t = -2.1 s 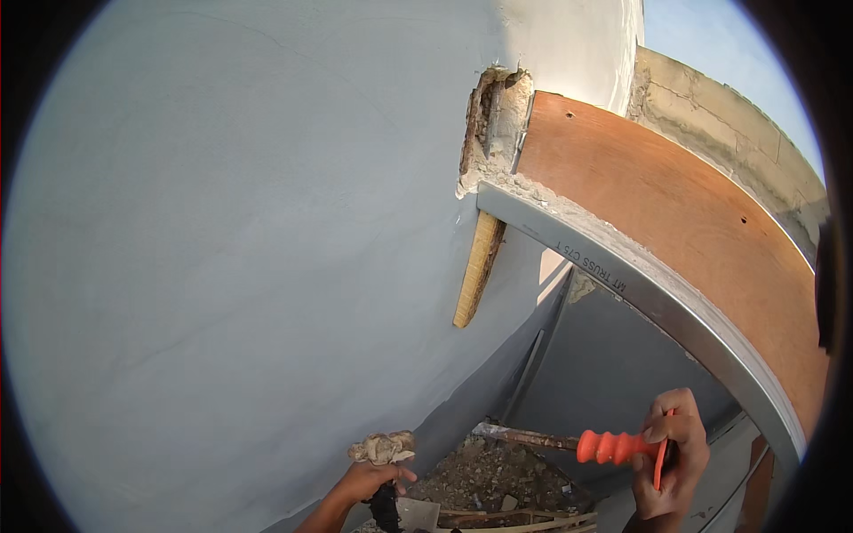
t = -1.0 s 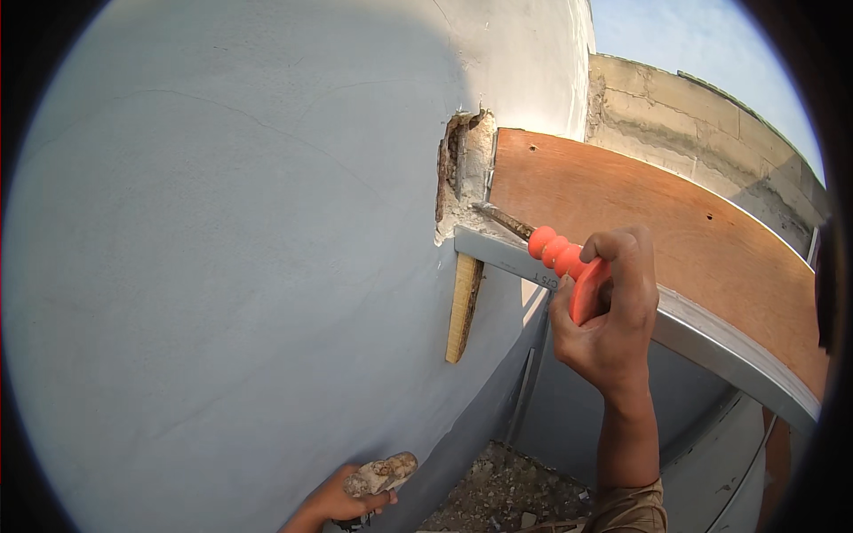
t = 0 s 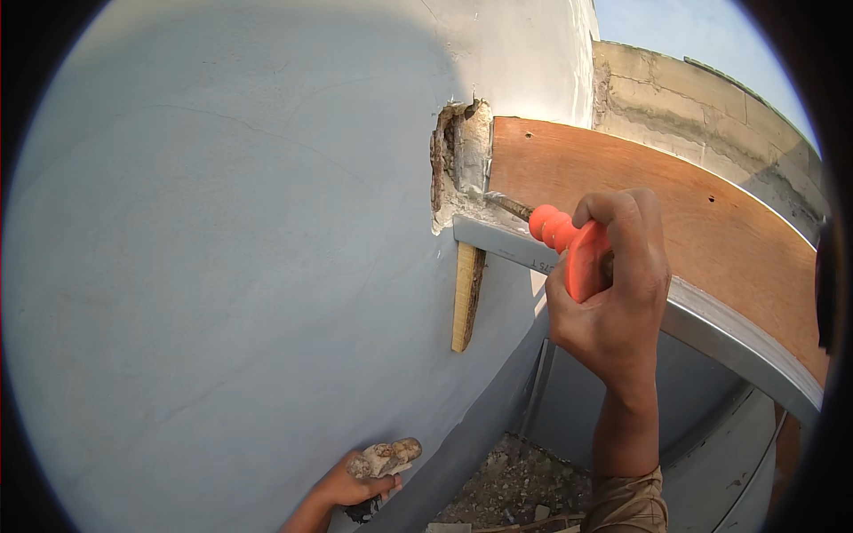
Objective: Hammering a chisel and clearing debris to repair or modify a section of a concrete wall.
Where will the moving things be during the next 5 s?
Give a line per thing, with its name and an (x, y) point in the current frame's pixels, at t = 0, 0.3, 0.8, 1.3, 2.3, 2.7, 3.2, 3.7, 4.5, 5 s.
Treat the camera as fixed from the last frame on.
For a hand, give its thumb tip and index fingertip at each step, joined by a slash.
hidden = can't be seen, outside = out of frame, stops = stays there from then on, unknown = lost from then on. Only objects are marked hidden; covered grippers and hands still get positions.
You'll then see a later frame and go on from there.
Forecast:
steel chisel with orange grip and guard: (550, 227) (544, 247) (547, 224) (524, 202) (546, 194) (523, 186) (482, 452) (432, 517) outside outside
ball-peen hammer with black taped handle: (373, 476) (376, 478) (374, 476) (376, 477) (384, 507) (385, 505) (398, 513) outside outside outside
left hand: (394, 483)/(399, 471) (394, 483)/(400, 472) (393, 483)/(401, 468) (397, 482)/(404, 468) (399, 509)/(397, 504) (400, 510)/(399, 508) (398, 502)/(416, 517) (411, 502)/(429, 507) outside outside
right hand: (552, 277)/(568, 235) (559, 291)/(576, 257) (558, 283)/(582, 252) (554, 263)/(545, 250) (560, 219)/(562, 187) (555, 203)/(558, 168) (504, 467)/(507, 447) (432, 514)/(422, 482) unknown

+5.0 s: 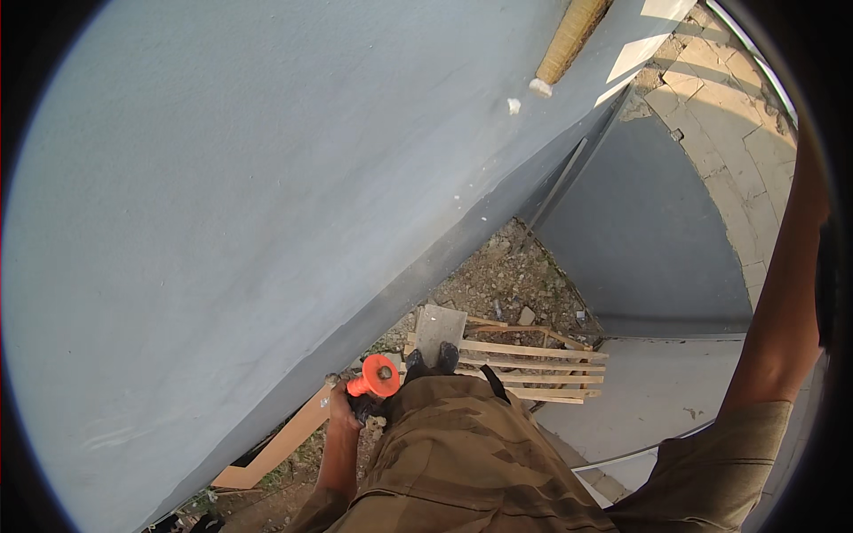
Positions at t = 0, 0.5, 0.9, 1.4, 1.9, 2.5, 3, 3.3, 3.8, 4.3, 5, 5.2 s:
steel chisel with orange grip and guard: (367, 382) (374, 375) (401, 356) (457, 346) (474, 331) (454, 343) (392, 368) (381, 382) (386, 361) (401, 305) hidden hidden
ball-peen hammer with black taped handle: (360, 405) (362, 400) (400, 369) (460, 319) (481, 337) (502, 356) (715, 341) (726, 319) (524, 325) (517, 352) (569, 351) (627, 360)
left hand: (346, 375)/(361, 376) (352, 371)/(366, 373) (372, 343)/(385, 349) (455, 327)/(459, 343) (484, 333)/(478, 343) (462, 331)/(464, 337) (387, 339)/(396, 351) (397, 397)/(403, 395) (407, 371)/(405, 369) (448, 331)/(452, 315) unknown

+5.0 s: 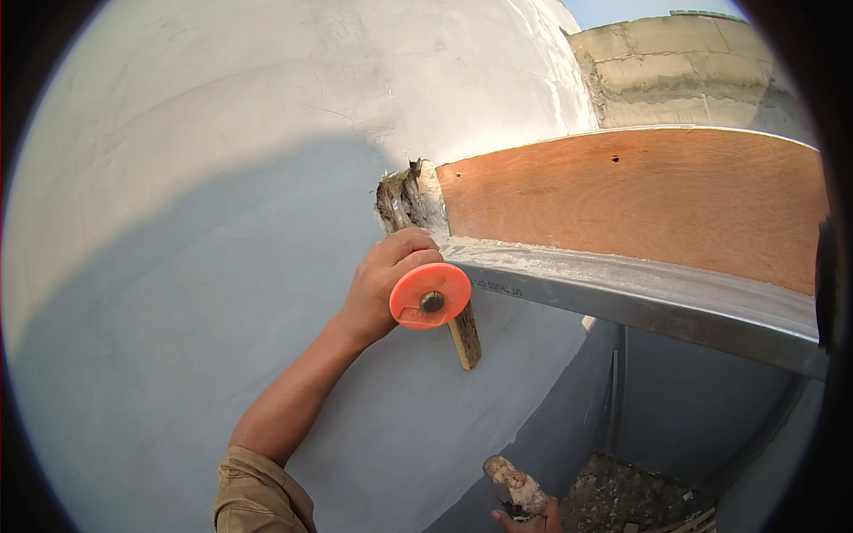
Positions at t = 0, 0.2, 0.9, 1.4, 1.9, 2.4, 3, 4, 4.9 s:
steel chisel with orange grip and guard: (426, 285) (423, 289) (427, 246) (432, 266) (392, 271) (364, 178) (358, 176) (359, 197) (398, 178)
ball-peen hammer with black taped handle: (518, 497) (557, 486) (500, 393) (528, 426) (531, 419) (537, 400) (355, 170) (331, 46) (375, 185)
left hand: (442, 289)/(441, 267) (439, 282)/(434, 265) (444, 248)/(432, 225) (444, 257)/(432, 234) (418, 260)/(403, 247) (402, 183)/(384, 177) (397, 177)/(374, 158) (395, 197)/(376, 197) (425, 189)/(409, 173)
right hand: (498, 513)/(507, 500) (509, 498)/(522, 479) (472, 381)/(477, 382) (488, 409)/(497, 410) (504, 421)/(516, 406) (508, 428)/(540, 374) (323, 186)/(371, 153) (305, 161)/(363, 107) (364, 196)/(402, 176)

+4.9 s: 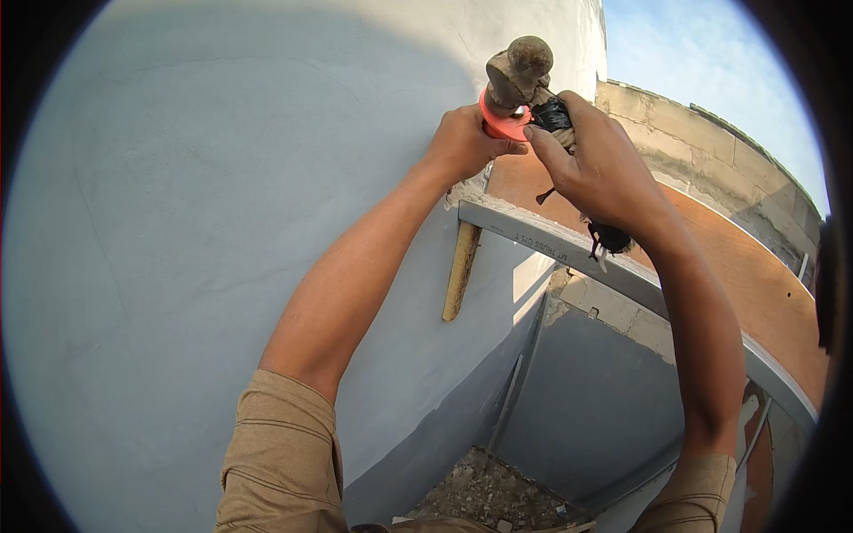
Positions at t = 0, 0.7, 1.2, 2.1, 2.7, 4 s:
steel chisel with orange grip and guard: (498, 125) (524, 135) (515, 136) (503, 157) (521, 238) (506, 222)
ball-peen hammer with black taped handle: (552, 128) (729, 161) (723, 155) (783, 166) (701, 335) (674, 391)
left hand: (523, 147)/(506, 127) (537, 166)/(523, 142) (530, 163)/(517, 143) (512, 169)/(498, 157) (528, 237)/(526, 232) (513, 225)/(512, 217)
right hand: (549, 130)/(569, 134) (761, 90)/(728, 87) (742, 88)/(704, 93) (756, 79)/(711, 75) (689, 337)/(691, 306) (662, 365)/(662, 325)

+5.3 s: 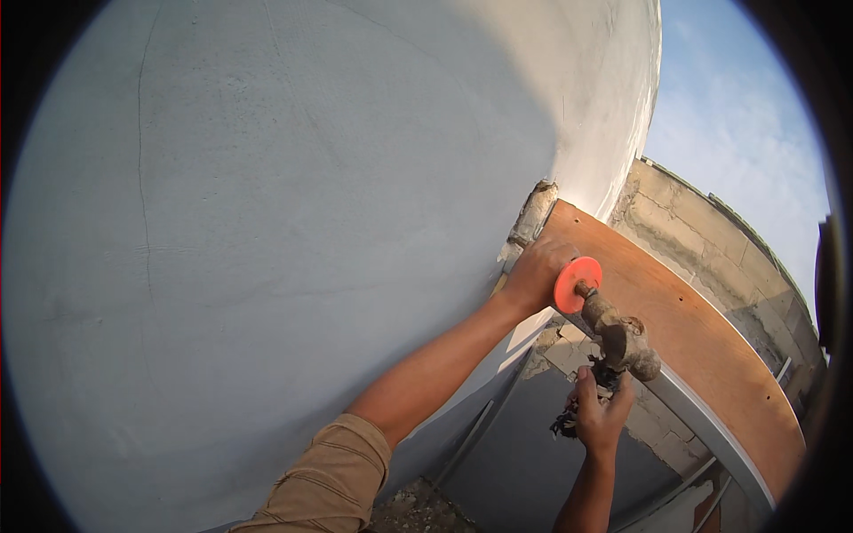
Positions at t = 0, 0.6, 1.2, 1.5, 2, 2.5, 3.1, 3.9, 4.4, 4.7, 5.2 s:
steel chisel with orange grip and guard: (564, 277) (552, 283) (548, 249) (615, 183) (598, 214) (603, 227) (600, 234) (594, 230) (596, 235) (592, 243) (592, 222)
ball-peen hammer with black taped handle: (606, 362) (593, 419) (505, 509) (514, 504) (658, 475) (662, 302) (701, 316) (695, 308) (721, 295) (677, 329) (680, 428)
left hand: (582, 275)/(573, 265) (565, 289)/(559, 278) (570, 259)/(573, 249) (635, 195)/(619, 195) (616, 233)/(606, 214) (616, 257)/(610, 234) (610, 261)/(608, 242) (606, 252)/(604, 235) (603, 263)/(605, 244) (601, 262)/(608, 248) (603, 241)/(604, 226)
right hand: (585, 362)/(595, 359) (576, 419)/(579, 416) (484, 519)/(496, 513) (497, 513)/(503, 510) (649, 482)/(665, 452) (671, 263)/(661, 284) (713, 281)/(700, 299) (707, 268)/(696, 288) (739, 265)/(722, 279) (680, 311)/(668, 326) (684, 418)/(679, 403)

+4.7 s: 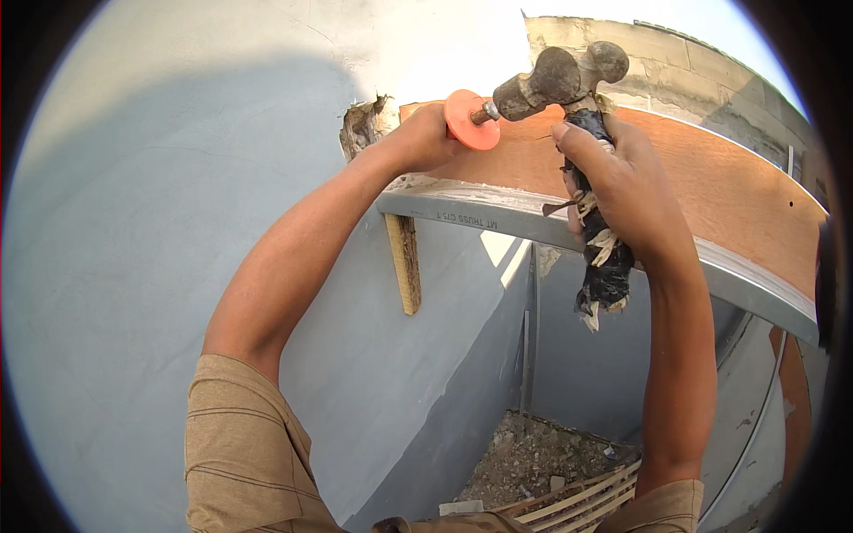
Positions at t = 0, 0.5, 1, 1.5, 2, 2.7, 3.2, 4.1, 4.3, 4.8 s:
steel chisel with orange grip and guard: (456, 127) (425, 109) (360, 172) (431, 467) (432, 477) (422, 425) (379, 269) (413, 189) (417, 194) (418, 196)
ball-peen hammer with black taped handle: (590, 167) (659, 311) (575, 427) (459, 463) (455, 484) (499, 454) (503, 440) (562, 404) (574, 409) (574, 414)
left hand: (477, 140)/(480, 119) (450, 119)/(447, 103) (396, 137)/(383, 165) (444, 467)/(450, 461) (447, 469)/(450, 464) (439, 428)/(437, 418) (416, 325)/(406, 296) (438, 220)/(442, 194) (437, 222)/(445, 194) (439, 225)/(449, 197)
right hand: (575, 142)/(577, 169) (655, 298)/(647, 271) (562, 434)/(567, 407) (453, 478)/(456, 468) (446, 493)/(449, 465) (483, 476)/(491, 466) (484, 461)/(492, 439) (512, 392)/(534, 382) (530, 397)/(554, 390) (523, 403)/(556, 391)

